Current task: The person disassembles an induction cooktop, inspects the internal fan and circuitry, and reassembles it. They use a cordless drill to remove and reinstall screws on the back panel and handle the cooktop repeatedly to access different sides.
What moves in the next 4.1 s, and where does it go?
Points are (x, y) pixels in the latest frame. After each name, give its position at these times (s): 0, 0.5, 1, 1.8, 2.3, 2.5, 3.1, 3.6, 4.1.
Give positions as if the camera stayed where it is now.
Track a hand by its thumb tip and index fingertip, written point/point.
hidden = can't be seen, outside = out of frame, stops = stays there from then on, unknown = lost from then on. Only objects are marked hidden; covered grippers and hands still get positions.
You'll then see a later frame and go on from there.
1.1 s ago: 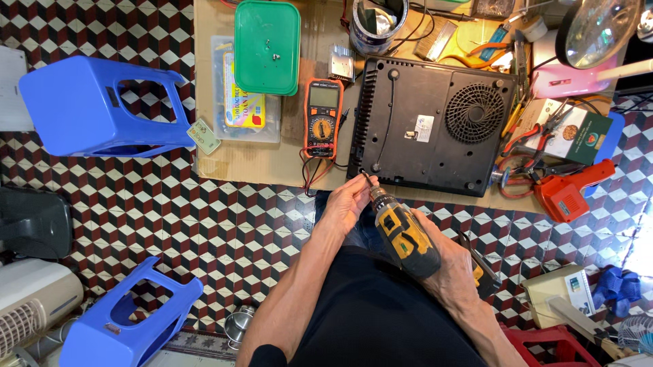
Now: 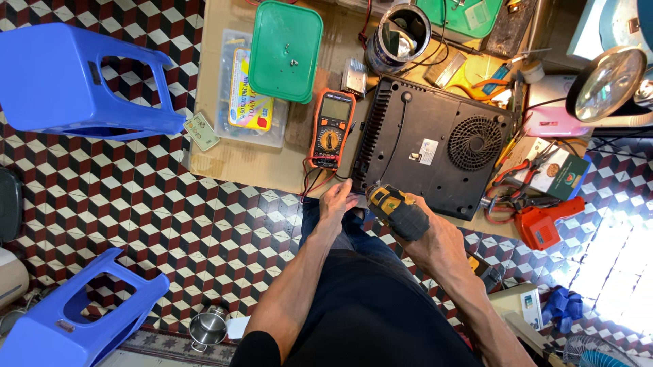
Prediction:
yellow and black cordless drill: (402, 216) (402, 211) (399, 209) (406, 216) (406, 214) (418, 212) (411, 153) (411, 142) (405, 136)
left hand: (348, 181)/(353, 185) (347, 179)/(353, 185) (347, 177)/(350, 183) (349, 175)/(351, 182) (352, 176)/(354, 182) (357, 185)/(353, 182) (296, 72)/(279, 58) (284, 60)/(279, 58) (266, 56)/(267, 55)
right hand: (392, 230)/(405, 197) (400, 227)/(404, 197) (394, 224)/(400, 191) (405, 222)/(393, 182) (413, 208)/(381, 181) (443, 207)/(400, 180) (388, 174)/(396, 162) (389, 155)/(397, 142) (382, 148)/(386, 136)

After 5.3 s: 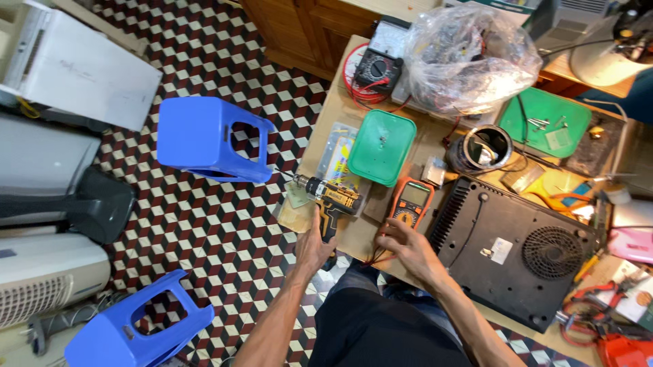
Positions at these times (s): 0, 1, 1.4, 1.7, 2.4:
yellow and black cordless drill: (332, 202) (359, 179) stops
black induction cooktop: (508, 252) (508, 252) (506, 241) (507, 244) (484, 251)
left hand: (334, 239)/(312, 203) (451, 242)/(446, 216) (472, 224)/(447, 212) (475, 227)/(437, 215) (472, 230)/(449, 220)
right hand: (384, 239)/(388, 218) (561, 305)/(564, 303) (554, 281)/(555, 288) (543, 276)/(567, 284) (538, 276)/(514, 282)

